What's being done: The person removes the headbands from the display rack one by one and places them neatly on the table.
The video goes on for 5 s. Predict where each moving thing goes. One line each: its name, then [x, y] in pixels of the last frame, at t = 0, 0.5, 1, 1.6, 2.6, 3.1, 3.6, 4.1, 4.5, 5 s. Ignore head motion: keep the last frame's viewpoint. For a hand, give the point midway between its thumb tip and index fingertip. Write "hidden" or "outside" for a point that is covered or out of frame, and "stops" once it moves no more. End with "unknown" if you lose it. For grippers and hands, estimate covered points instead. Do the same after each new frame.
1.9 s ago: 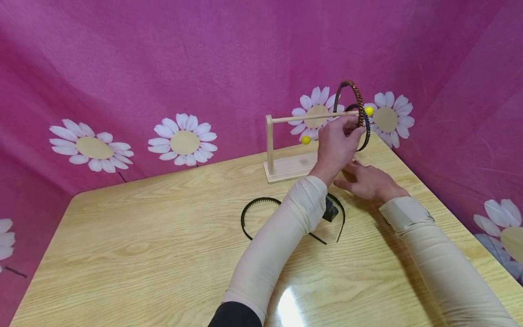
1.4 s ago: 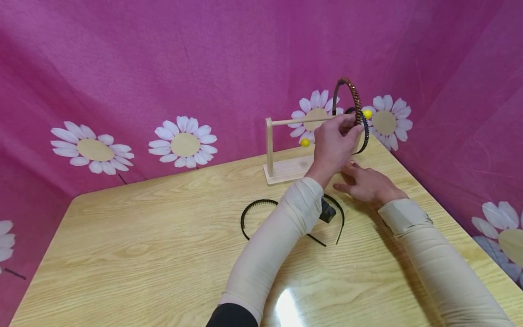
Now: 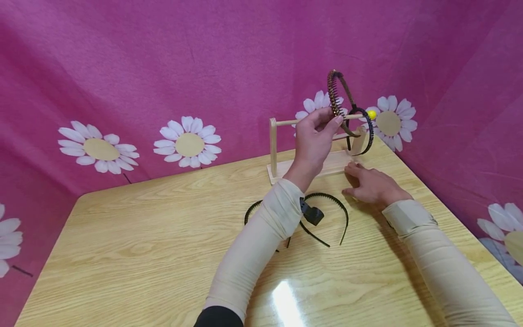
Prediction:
brown toothed headband: [332, 75] [325, 80] [320, 92] [314, 109] [278, 143] [247, 164] [228, 179] [211, 196] [201, 203] [203, 208]
left hand: [341, 116] [331, 117] [315, 129] [300, 144] [261, 173] [236, 189] [218, 199] [199, 213] [193, 219] [194, 221]

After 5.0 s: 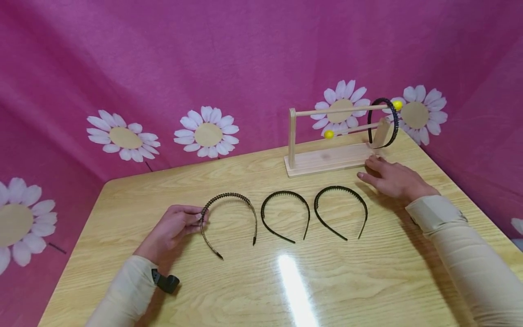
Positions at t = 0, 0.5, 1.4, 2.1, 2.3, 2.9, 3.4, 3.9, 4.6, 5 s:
left hand: [211, 211] [211, 212] [216, 197] [265, 182] [277, 179] [308, 166] [333, 156] [353, 150] [372, 143] [380, 136]

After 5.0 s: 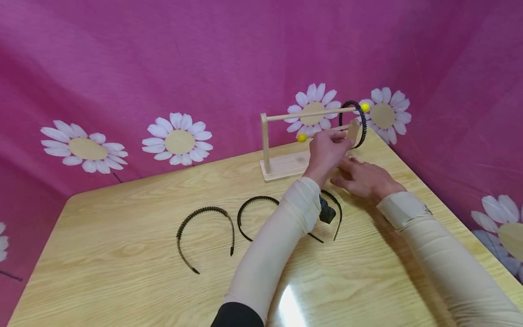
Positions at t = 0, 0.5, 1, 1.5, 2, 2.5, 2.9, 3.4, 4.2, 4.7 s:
black toothed headband: [356, 104] [356, 104] [356, 104] [356, 104] [354, 97] [353, 88] [351, 81] [348, 72] [339, 58] [326, 57]
left hand: [350, 138] [360, 137] [366, 135] [366, 134] [365, 128] [364, 118] [363, 112] [360, 106] [353, 94] [339, 90]
right hand: [332, 168] [334, 172] [337, 176] [343, 181] [337, 176] [334, 173] [333, 170] [334, 170] [338, 179] [339, 180]

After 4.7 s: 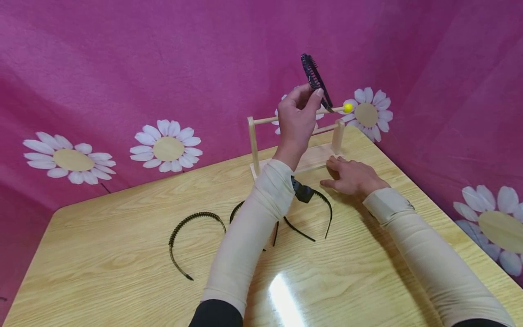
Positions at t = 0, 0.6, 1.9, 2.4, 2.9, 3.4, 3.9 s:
black toothed headband: [307, 61] [306, 71] [293, 113] [280, 126] [268, 137] [252, 151] [239, 156]
left hand: [321, 92] [310, 105] [281, 148] [269, 159] [256, 168] [241, 179] [228, 185]

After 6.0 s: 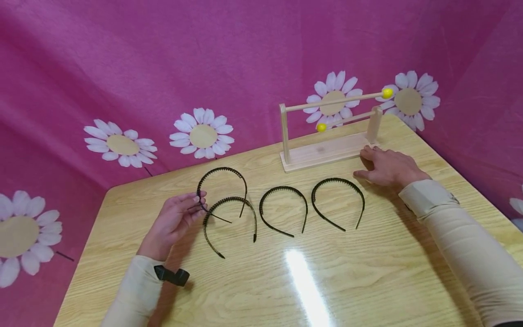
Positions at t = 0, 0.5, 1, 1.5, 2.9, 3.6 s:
black toothed headband: [219, 169] [213, 176] [203, 182] [194, 189] [174, 207] [174, 207]
left hand: [209, 194] [202, 199] [195, 205] [185, 213] [165, 228] [164, 227]

